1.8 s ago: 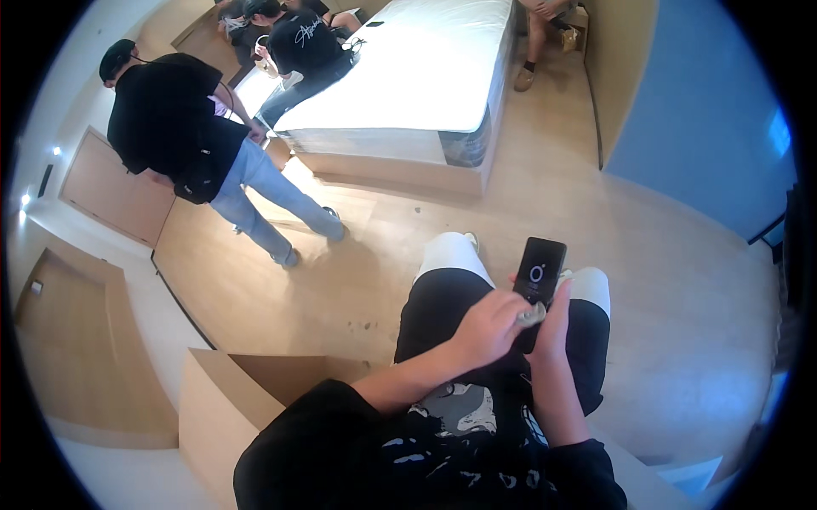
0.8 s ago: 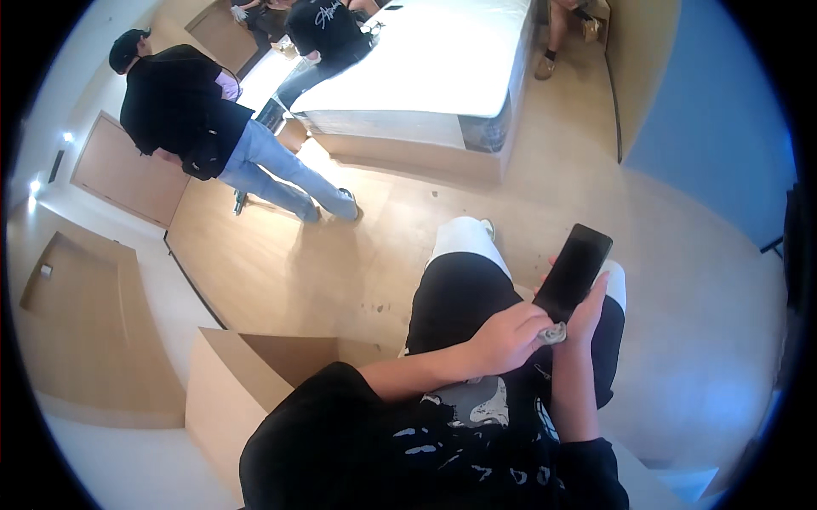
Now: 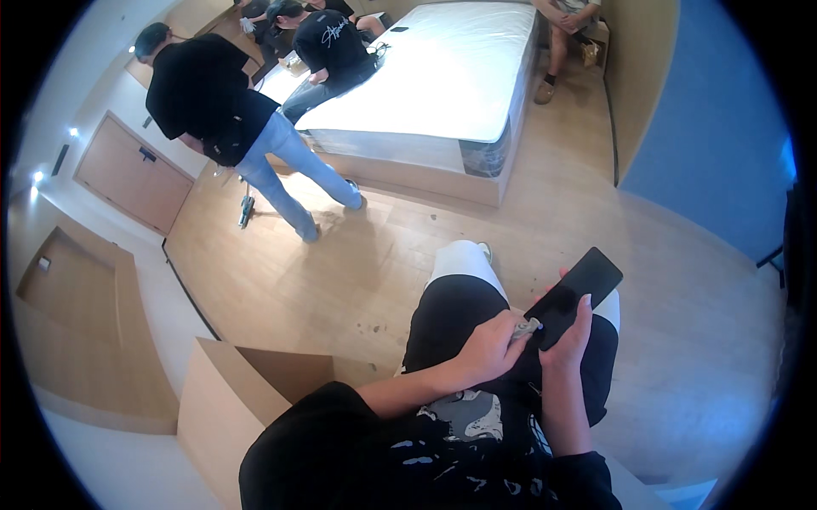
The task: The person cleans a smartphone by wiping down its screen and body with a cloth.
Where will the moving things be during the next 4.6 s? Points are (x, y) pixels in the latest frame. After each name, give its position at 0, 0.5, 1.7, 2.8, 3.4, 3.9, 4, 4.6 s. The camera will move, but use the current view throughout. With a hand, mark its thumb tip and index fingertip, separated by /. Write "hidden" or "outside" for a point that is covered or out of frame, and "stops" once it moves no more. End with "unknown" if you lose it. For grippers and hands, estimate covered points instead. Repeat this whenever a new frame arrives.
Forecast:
black smartphone: (572, 298) (569, 307) (572, 304) (560, 306) (543, 309) (559, 305) (560, 302) (528, 315)
small folded gray cloth: (525, 329) (521, 335) (527, 331) (509, 321) (516, 314) (539, 361) (538, 352) (541, 304)
left hand: (526, 335)/(525, 324) (518, 341)/(519, 331) (526, 336)/(526, 324) (505, 326)/(508, 314) (513, 320)/(514, 304) (532, 366)/(536, 353) (532, 356)/(536, 344) (538, 310)/(538, 297)
right hand: (585, 293)/(563, 273) (593, 306)/(569, 275) (591, 303)/(566, 274) (585, 297)/(549, 280) (569, 298)/(530, 286) (596, 305)/(560, 280) (595, 307)/(553, 282) (569, 308)/(522, 292)

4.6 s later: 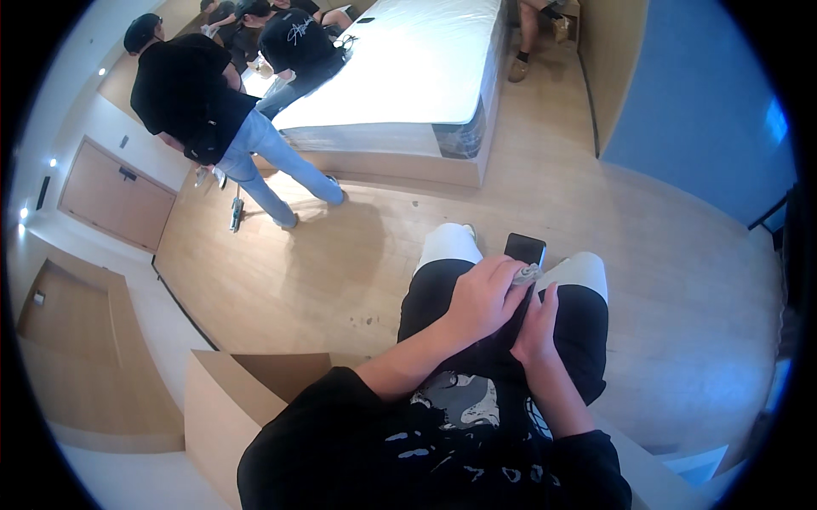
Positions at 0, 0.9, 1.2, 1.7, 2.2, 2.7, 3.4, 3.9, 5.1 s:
black smartphone: (516, 288) (537, 271) (530, 285) (544, 283) (545, 278) (552, 271) (548, 276) (550, 258) (543, 285)
small folded gray cloth: (526, 274) (538, 277) (525, 248) (539, 321) (532, 267) (540, 316) (536, 267) (547, 283) (528, 272)
left hand: (524, 281)/(522, 267) (536, 283)/(536, 271) (525, 256)/(518, 248) (536, 328)/(538, 315) (530, 276)/(525, 264) (536, 322)/(539, 309) (533, 274)/(527, 261) (545, 290)/(544, 275) (525, 282)/(521, 264)
right hand: (557, 277)/(508, 266) (571, 263)/(524, 250) (555, 270)/(523, 262) (575, 281)/(534, 266) (567, 270)/(534, 256) (577, 269)/(540, 256) (567, 269)/(536, 255) (574, 262)/(536, 247) (565, 285)/(530, 266)

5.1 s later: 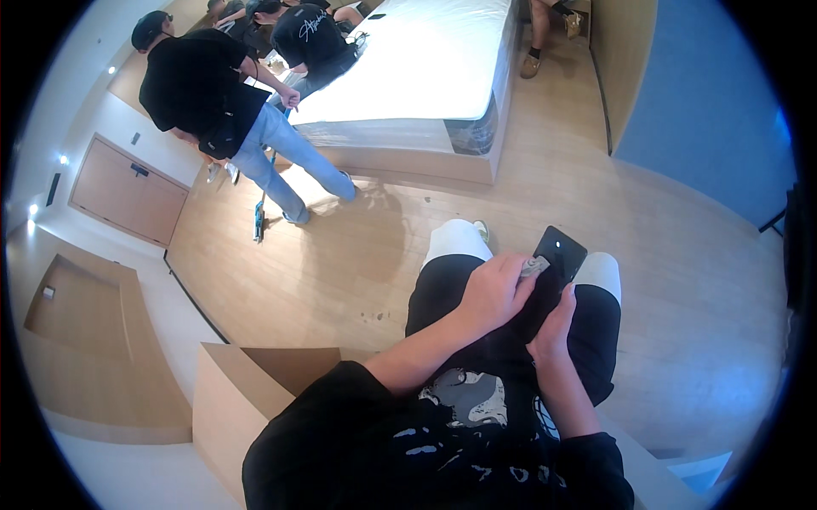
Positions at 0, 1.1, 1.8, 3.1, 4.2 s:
black smartphone: (549, 280) (565, 259) (562, 256) (535, 282) (540, 273)
small folded gray cloth: (534, 266) (550, 304) (550, 209) (541, 248) (539, 287)
left hand: (531, 277)/(527, 259) (546, 308)/(548, 296) (554, 214)/(547, 205) (543, 257)/(535, 242) (531, 290)/(533, 279)
right hand: (570, 280)/(536, 261) (590, 260)/(552, 243) (580, 239)/(547, 236) (557, 260)/(526, 252) (572, 270)/(535, 263)

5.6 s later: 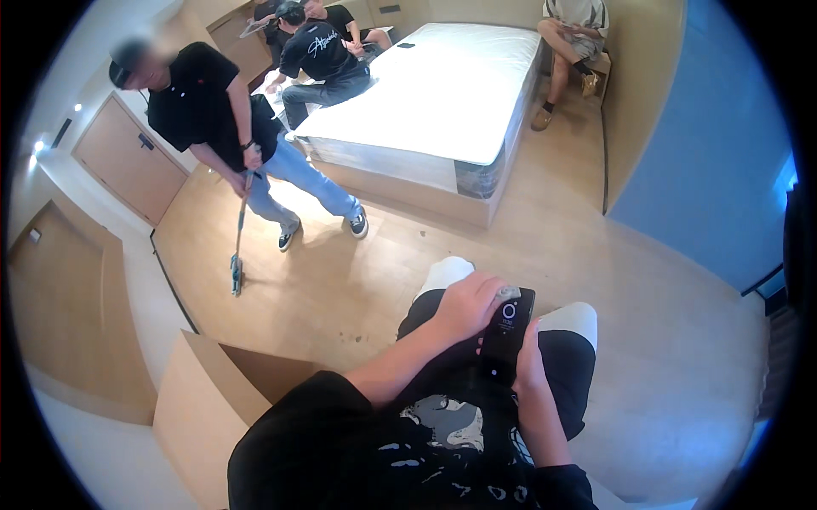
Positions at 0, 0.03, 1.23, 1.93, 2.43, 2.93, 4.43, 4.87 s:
black smartphone: (506, 334) (506, 336) (543, 333) (562, 333) (563, 331) (550, 322) (523, 332) (542, 330)
small folded gray cloth: (507, 293) (504, 290) (519, 366) (527, 363) (529, 353) (524, 343) (525, 351) (547, 347)
left hand: (500, 297)/(503, 283) (500, 295)/(504, 282) (513, 368)/(516, 357) (521, 362)/(523, 352) (524, 357)/(526, 346) (520, 346)/(522, 336) (520, 352)/(523, 344) (541, 349)/(545, 338)
right hand: (539, 316)/(495, 318) (538, 316)/(494, 319) (573, 329)/(538, 312) (596, 330)/(562, 308) (593, 328)/(562, 308) (580, 313)/(546, 303) (564, 315)/(515, 313) (578, 317)/(539, 307)

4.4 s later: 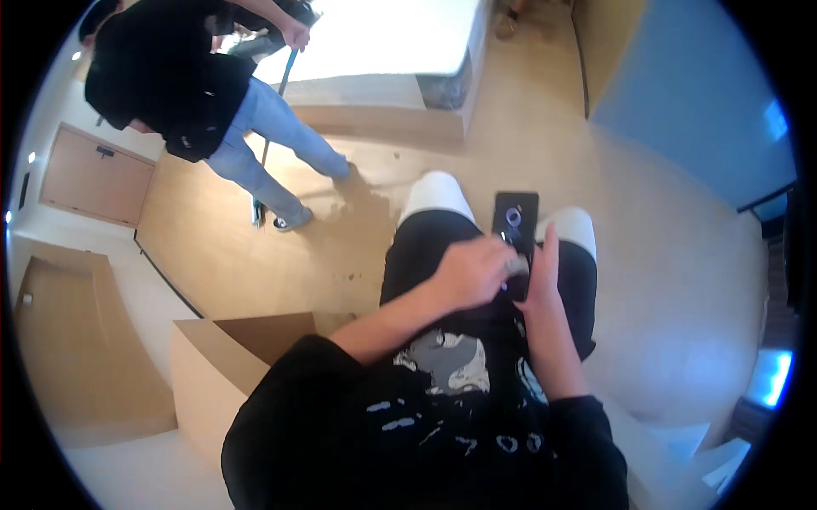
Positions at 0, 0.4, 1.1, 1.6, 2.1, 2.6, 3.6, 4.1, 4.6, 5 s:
black smartphone: (512, 245) (532, 241) (535, 236) (542, 201) hidden hidden hidden (539, 273) (526, 311) (519, 320)
small folded gray cloth: (516, 266) (540, 261) (544, 242) hidden hidden hidden hidden (581, 355) (511, 330) (502, 350)
left hand: (510, 268)/(512, 259) (534, 263)/(536, 251) (525, 263)/(542, 233) (628, 346)/(697, 342) (580, 482)/(633, 488) outside (649, 462)/(684, 481) (496, 374)/(546, 361) (517, 339)/(512, 318) (504, 360)/(496, 344)
right hand: (555, 223)/(500, 225) (571, 224)/(525, 216) (563, 219)/(528, 212) (561, 223)/(524, 224) (556, 253)/(518, 253) (552, 280)/(519, 275) (549, 247)/(517, 249) (560, 245)/(525, 247) (560, 290)/(523, 285) (556, 305)/(519, 298)

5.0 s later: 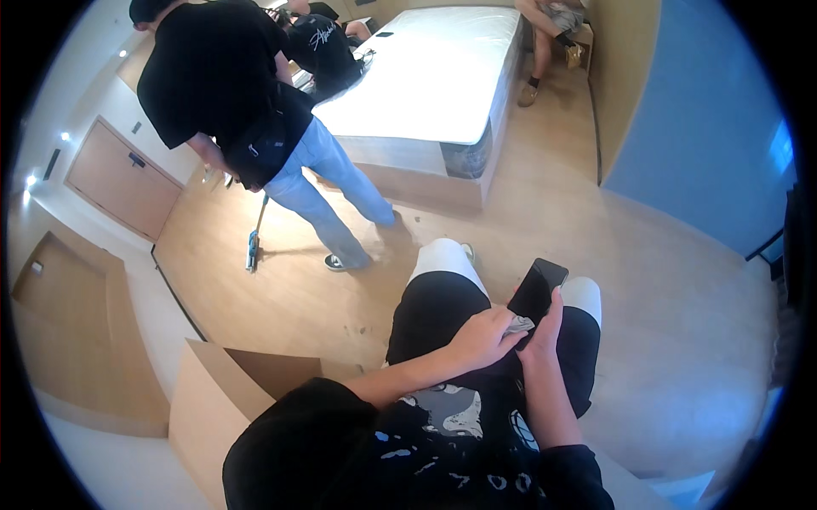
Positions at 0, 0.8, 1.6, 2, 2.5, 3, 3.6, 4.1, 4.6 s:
black smartphone: (531, 302) (544, 299) (553, 299) (553, 299) (556, 299) stops
small folded gray cloth: (520, 325) (531, 334) (520, 316) (537, 337) (516, 310) (540, 334) (538, 336) (530, 326) (542, 342)
left hand: (522, 333)/(514, 321) (529, 344)/(523, 329) (522, 323)/(512, 315) (533, 344)/(528, 330) (521, 320)/(509, 311) (536, 339)/(534, 328) (534, 343)/(535, 328) (532, 334)/(526, 322) (534, 342)/(534, 331)
right hand: (559, 286)/(529, 284) (569, 290)/(538, 287) (580, 288)/(546, 280) (584, 288)/(549, 279) (589, 288)/(556, 277) stops

